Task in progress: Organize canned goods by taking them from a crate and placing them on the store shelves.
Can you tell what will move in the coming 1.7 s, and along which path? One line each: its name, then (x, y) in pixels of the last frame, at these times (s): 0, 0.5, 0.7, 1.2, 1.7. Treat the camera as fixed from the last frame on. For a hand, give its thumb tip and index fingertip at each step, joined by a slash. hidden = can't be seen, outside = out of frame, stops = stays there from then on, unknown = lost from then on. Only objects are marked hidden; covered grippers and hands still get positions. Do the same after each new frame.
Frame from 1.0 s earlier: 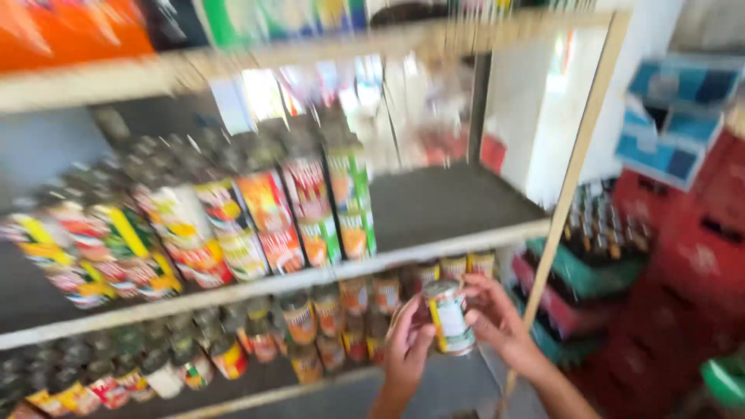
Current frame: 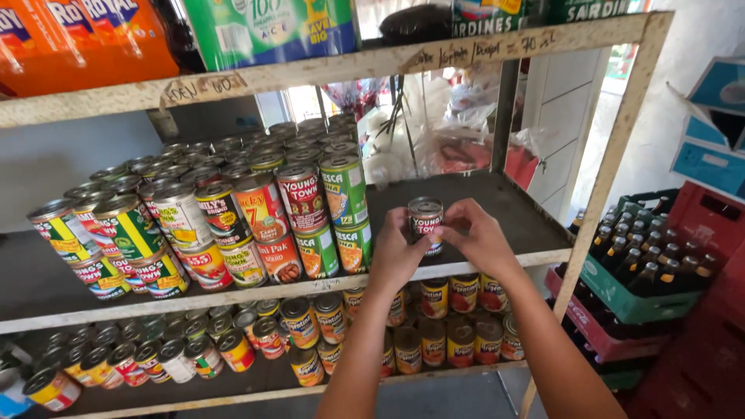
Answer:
left hand: (437, 234)/(412, 213) (413, 260)/(415, 250) (406, 336)/(406, 322) outside outside
right hand: (438, 231)/(452, 215) (460, 232)/(454, 223) (433, 331)/(423, 329) outside outside

